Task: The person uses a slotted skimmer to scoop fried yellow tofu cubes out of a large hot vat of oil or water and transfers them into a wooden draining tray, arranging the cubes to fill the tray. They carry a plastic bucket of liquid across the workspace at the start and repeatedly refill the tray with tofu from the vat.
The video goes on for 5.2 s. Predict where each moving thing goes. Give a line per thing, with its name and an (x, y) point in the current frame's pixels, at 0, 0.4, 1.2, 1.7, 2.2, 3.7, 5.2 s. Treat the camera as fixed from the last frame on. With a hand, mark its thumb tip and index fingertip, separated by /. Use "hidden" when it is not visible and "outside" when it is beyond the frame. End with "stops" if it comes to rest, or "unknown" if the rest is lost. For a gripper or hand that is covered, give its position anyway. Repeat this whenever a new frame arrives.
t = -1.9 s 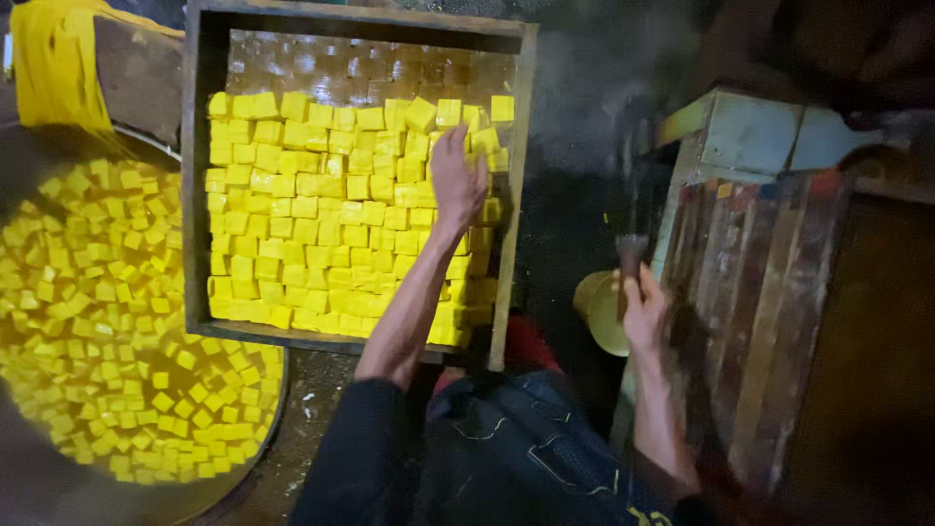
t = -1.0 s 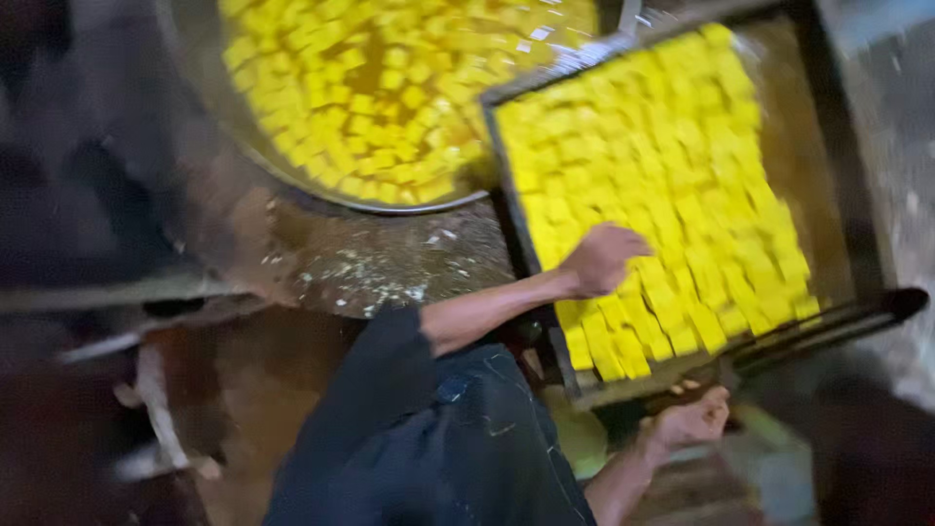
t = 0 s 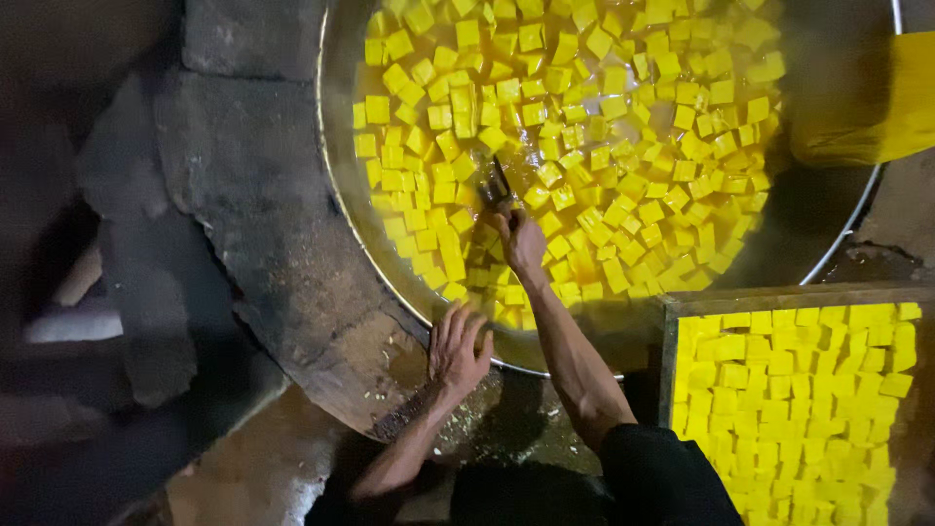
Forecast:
black slotted skimmer: (495, 183) (475, 139) (545, 205) (523, 201) (537, 205) (889, 458) (858, 458)
scoop of yellow tofu cubes: hidden (461, 75) (526, 190) (505, 182) (546, 183) outside outside
left hand: (491, 332)/(482, 312) (487, 335)/(480, 318) (480, 335)/(474, 318) (477, 335)/(471, 318) (456, 328)/(452, 315) (879, 342)/(930, 317) (586, 319)/(591, 308)
right hand: (488, 203)/(502, 208) (478, 171)/(481, 185) (536, 225)/(554, 232) (512, 209)/(532, 220) (562, 269)/(554, 267) (845, 499)/(859, 510) (802, 512)/(804, 518)

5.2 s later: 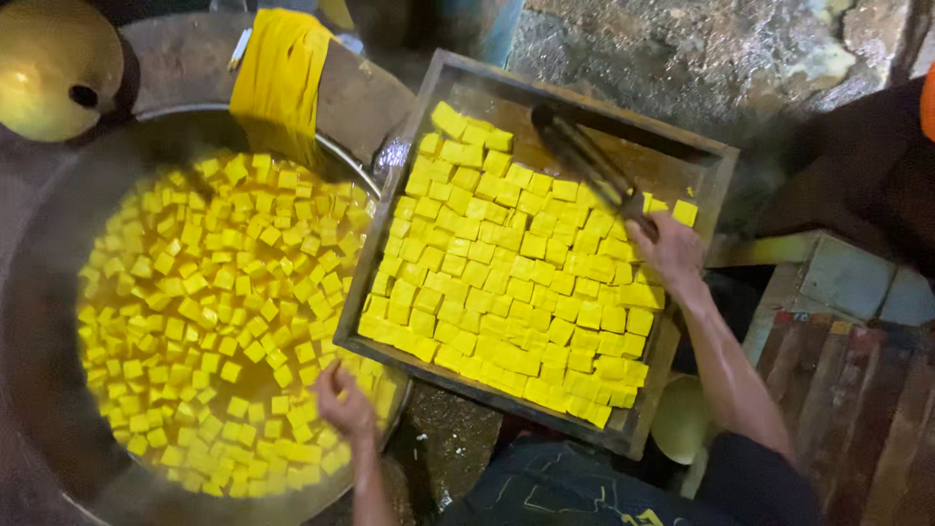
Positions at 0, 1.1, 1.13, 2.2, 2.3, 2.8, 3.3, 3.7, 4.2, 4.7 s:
black slotted skimmer: (592, 164) (697, 290) (697, 287) (296, 369) (287, 377) (243, 347) (191, 348) (283, 355) (203, 323) (515, 170)
scoop of yellow tofu cubes: hidden hidden hidden hidden hidden (199, 344) (153, 345) (273, 353) (181, 313) (491, 147)
left hand: (344, 365)/(339, 355) (479, 130)/(462, 103) (476, 135)/(460, 102) (344, 440)/(321, 440) (351, 443)/(331, 441) (368, 451)/(348, 447) (370, 454)/(352, 449) (367, 455)/(350, 450) (361, 461)/(343, 458) (419, 361)/(392, 345)
right hand: (630, 229)/(645, 225) (713, 363)/(716, 358) (712, 360)/(715, 355) (315, 379)/(344, 370) (295, 386)/(325, 377) (254, 360)/(277, 343) (226, 363)/(245, 352) (303, 371)/(326, 365) (248, 345)/(258, 347) (551, 202)/(563, 200)

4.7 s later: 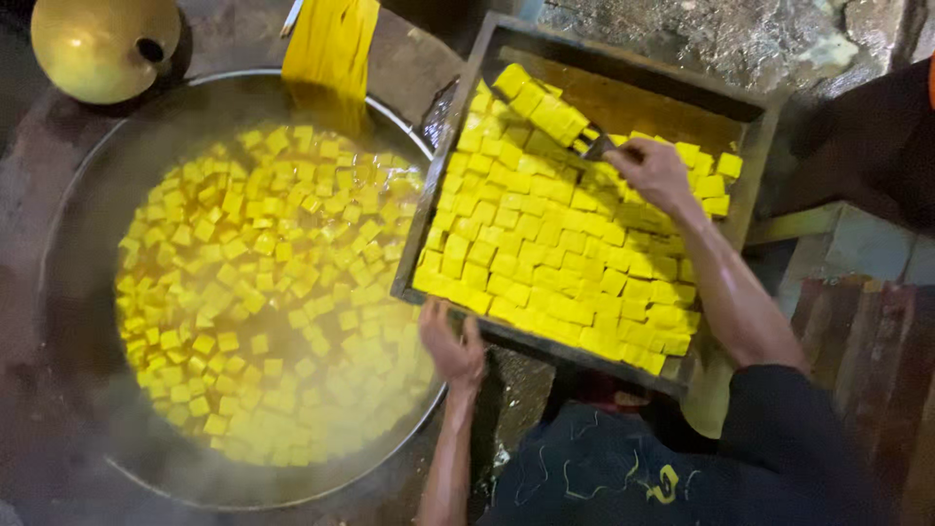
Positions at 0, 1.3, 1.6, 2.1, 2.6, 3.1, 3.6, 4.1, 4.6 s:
black slotted skimmer: (564, 127) (342, 264) (338, 320) (296, 341) (274, 302) (303, 301) (317, 281) (257, 252) (596, 131)
scoop of yellow tofu cubes: hidden hidden hidden hidden (240, 287) (275, 297) (290, 279) (241, 244) (591, 121)
left hand: (468, 322)/(442, 306) (385, 388)/(357, 387) (390, 408)/(362, 405) (400, 412)/(372, 407) (418, 419)/(391, 414) (414, 418)/(385, 415) (416, 419)/(389, 415) (394, 426)/(369, 425) (377, 422)/(357, 422)
right hand: (602, 155)/(611, 156) (421, 280)/(431, 290) (365, 328)/(393, 326) (312, 363)/(330, 356) (283, 322)/(303, 313) (335, 317)/(351, 313) (321, 292)/(347, 288) (310, 273)/(323, 272) (644, 161)/(655, 164)

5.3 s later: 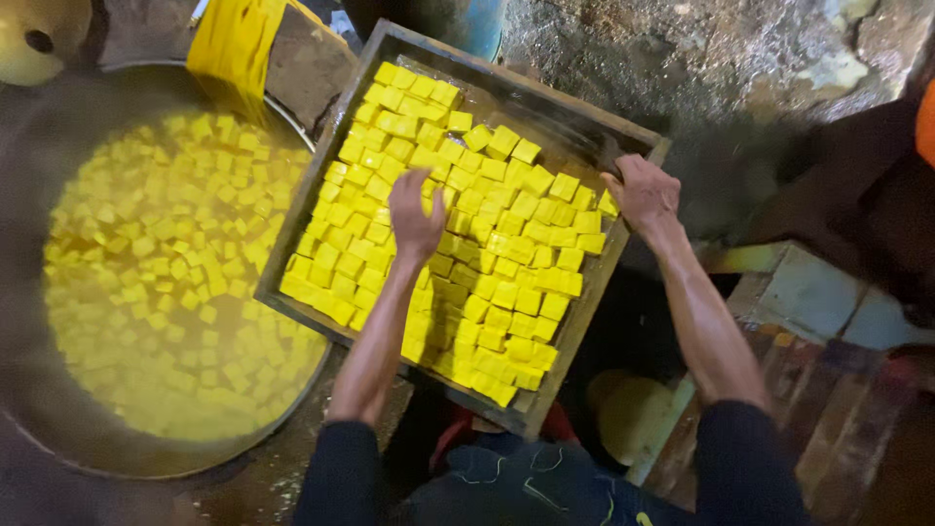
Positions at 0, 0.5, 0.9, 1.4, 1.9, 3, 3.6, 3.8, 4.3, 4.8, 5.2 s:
black slotted skimmer: (567, 136) (574, 144) (557, 137) (267, 237) (249, 319) (197, 311) (127, 290) (129, 271) (508, 161) (561, 110) (711, 299)
scoop of yellow tofu cubes: hidden hidden hidden hidden hidden (184, 309) (112, 281) (112, 257) (489, 149) (489, 127) (495, 125)
left hand: (438, 191)/(427, 168) (469, 139)/(479, 112) (387, 279)/(387, 255) (260, 400)/(233, 395) (291, 403)/(262, 397) (311, 410)/(293, 404) (298, 415)/(269, 409) (293, 420)/(263, 414) (274, 414)/(257, 410) (367, 279)/(352, 265) (487, 124)/(492, 94)
right hand: (600, 177)/(617, 167) (619, 198)/(637, 191) (605, 174)/(622, 160) (334, 277)/(348, 290) (250, 327)/(275, 315) (224, 319)/(248, 315) (173, 304)/(193, 305) (210, 295)/(226, 298) (550, 210)/(569, 200) (607, 183)/(611, 157) (698, 364)/(692, 363)

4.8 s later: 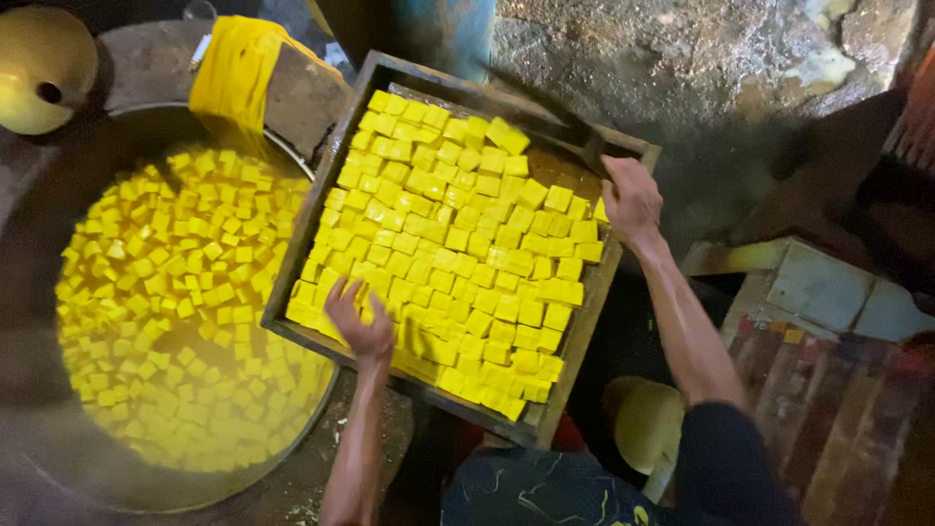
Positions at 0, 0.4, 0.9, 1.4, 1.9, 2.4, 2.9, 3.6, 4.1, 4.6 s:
black slotted skimmer: (555, 114) (722, 291) (705, 266) (284, 304) (287, 323) (245, 344) (226, 332) (259, 305) (269, 307) (199, 323)
scoop of yellow tofu cubes: hidden hidden hidden hidden hidden hidden (203, 320) (234, 297) (244, 300) (160, 321)
left hand: (375, 293)/(360, 281) (483, 133)/(487, 104) (443, 225)/(444, 203) (251, 443)/(229, 437) (299, 430)/(272, 426) (316, 434)/(292, 430) (317, 434)/(296, 430) (323, 439)/(303, 435) (317, 440)/(297, 436) (308, 439)/(293, 437)
right hand: (607, 183)/(609, 157) (715, 358)/(708, 358) (699, 343)/(685, 341) (346, 330)/(358, 331) (297, 331)/(319, 322) (247, 356)/(276, 354) (250, 349)/(272, 350) (269, 314)/(295, 307) (278, 319)/(303, 311) (224, 332)/(248, 321)

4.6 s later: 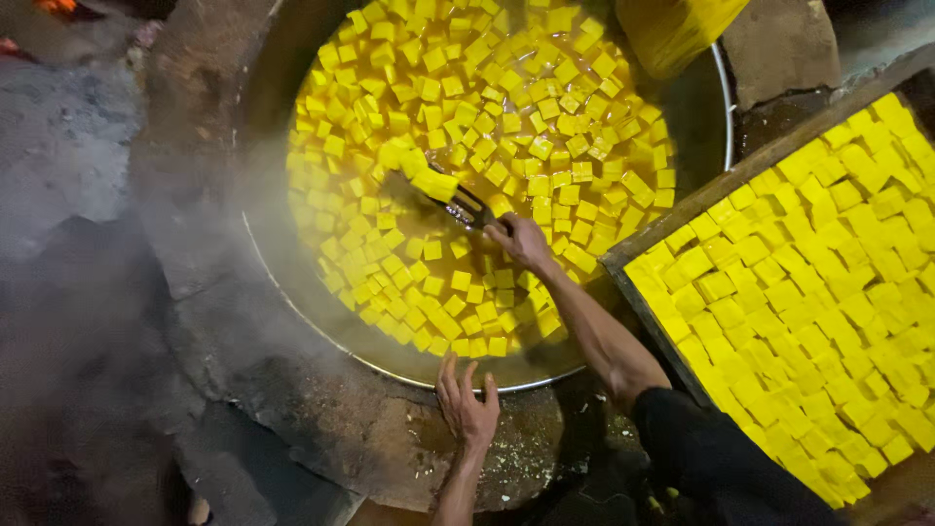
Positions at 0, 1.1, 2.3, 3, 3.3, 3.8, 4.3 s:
black slotted skimmer: (453, 197) outside outside (813, 234) (533, 263) (503, 216) (465, 240)
scoop of yellow tofu cubes: (419, 171) outside outside hidden hidden hidden hidden
left hand: (488, 375)/(472, 362) (579, 308)/(574, 295) (918, 311)/outside (474, 344)/(465, 333) (491, 358)/(478, 329) (521, 373)/(498, 352) (524, 375)/(504, 356)
right hand: (479, 225)/(494, 224) outside outside (790, 361)/(780, 359) (580, 300)/(596, 304) (503, 229)/(520, 219) (502, 269)/(517, 264)

